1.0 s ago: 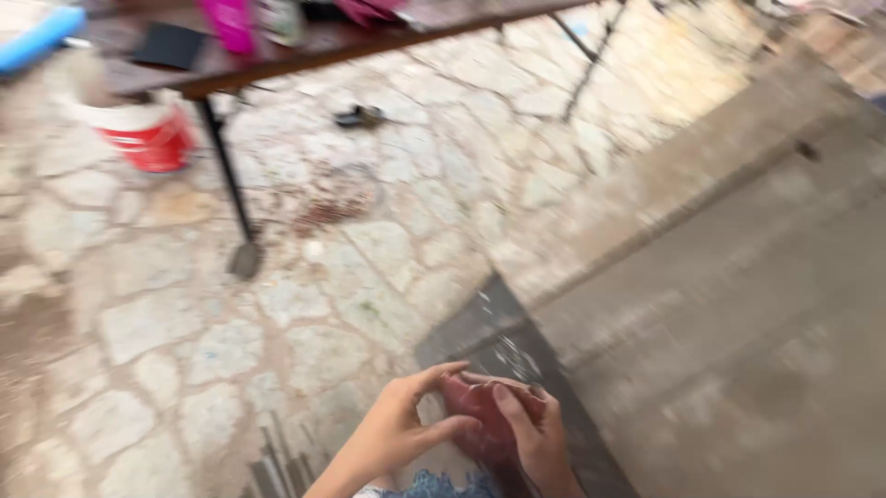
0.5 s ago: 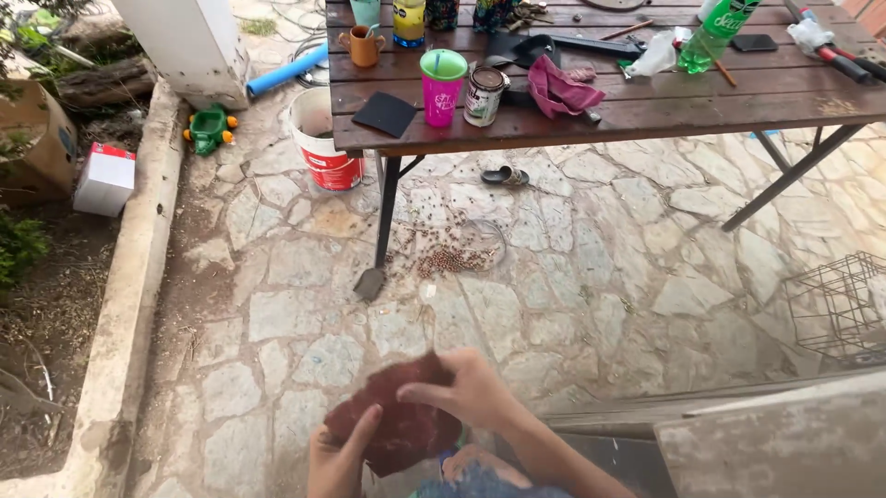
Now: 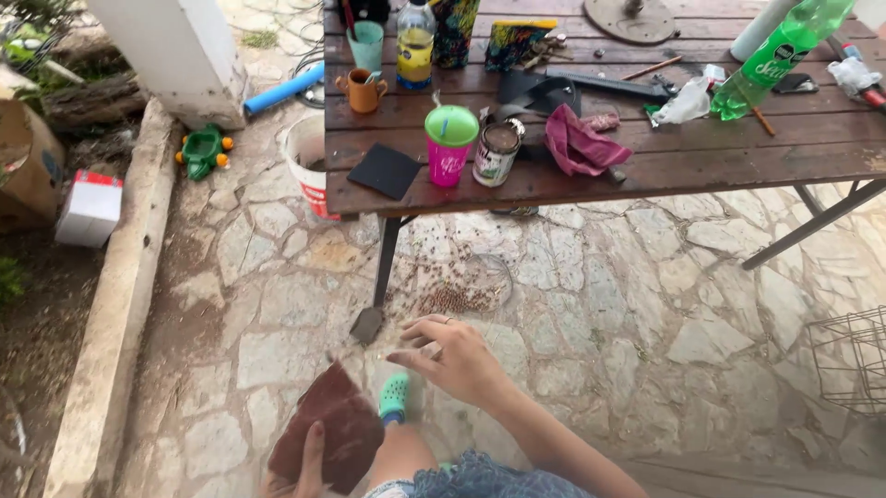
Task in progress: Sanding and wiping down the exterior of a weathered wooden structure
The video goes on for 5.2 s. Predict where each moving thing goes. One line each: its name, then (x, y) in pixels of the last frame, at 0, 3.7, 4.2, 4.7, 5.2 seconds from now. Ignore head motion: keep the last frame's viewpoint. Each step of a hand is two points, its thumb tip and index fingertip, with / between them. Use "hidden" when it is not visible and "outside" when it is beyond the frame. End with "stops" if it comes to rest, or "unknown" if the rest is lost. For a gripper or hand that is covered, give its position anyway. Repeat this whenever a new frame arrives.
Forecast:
dark red sandpaper sheet: (328, 429) hidden hidden outside outside
pink cloth rag: (581, 144) outside outside outside outside
right hand: (391, 357)/(402, 343) outside outside outside outside

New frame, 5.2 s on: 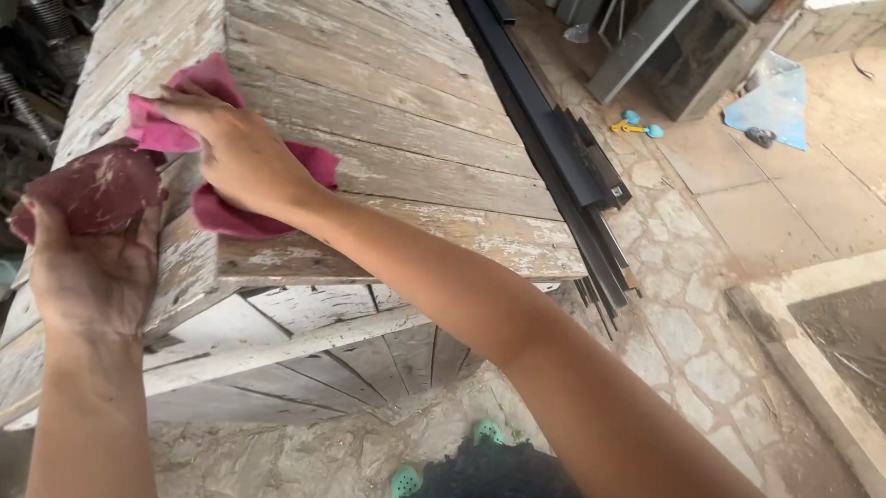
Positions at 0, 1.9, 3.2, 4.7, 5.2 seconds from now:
dark red sandpaper sheet: (94, 191) hidden (83, 229) hidden hidden
pink cloth rag: (228, 145) (590, 243) (257, 119) (344, 121) (420, 129)
right hand: (214, 150)/(152, 104) (586, 223)/(564, 211) (191, 93)/(171, 85) (346, 130)/(308, 97) (391, 101)/(394, 50)

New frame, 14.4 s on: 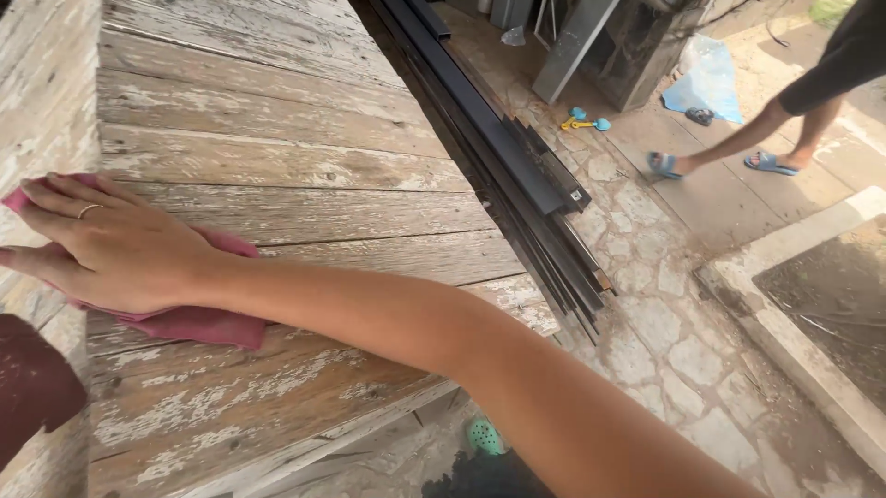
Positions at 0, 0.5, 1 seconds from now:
pink cloth rag: (159, 284) (451, 206) (411, 229)
right hand: (8, 265)/(8, 197) (436, 176)/(440, 175) (404, 215)/(380, 179)

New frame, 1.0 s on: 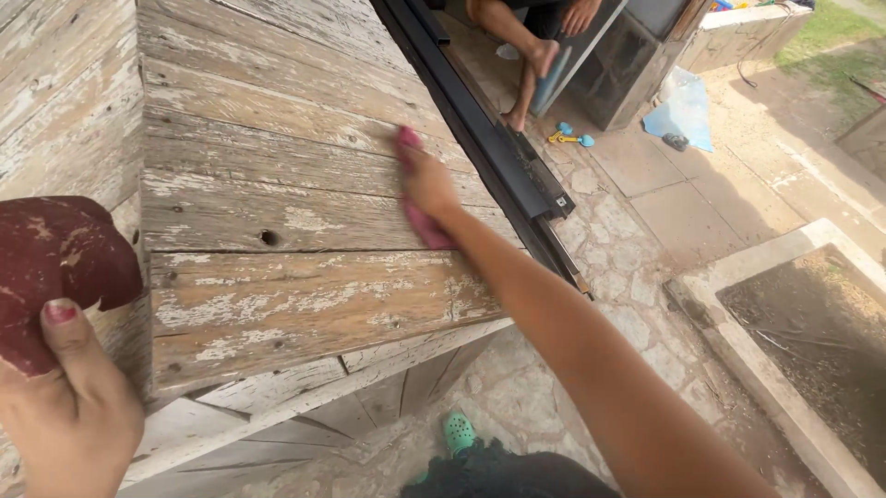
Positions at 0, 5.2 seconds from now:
pink cloth rag: (419, 194) (439, 119)
right hand: (415, 179)/(395, 144) (433, 117)/(418, 103)

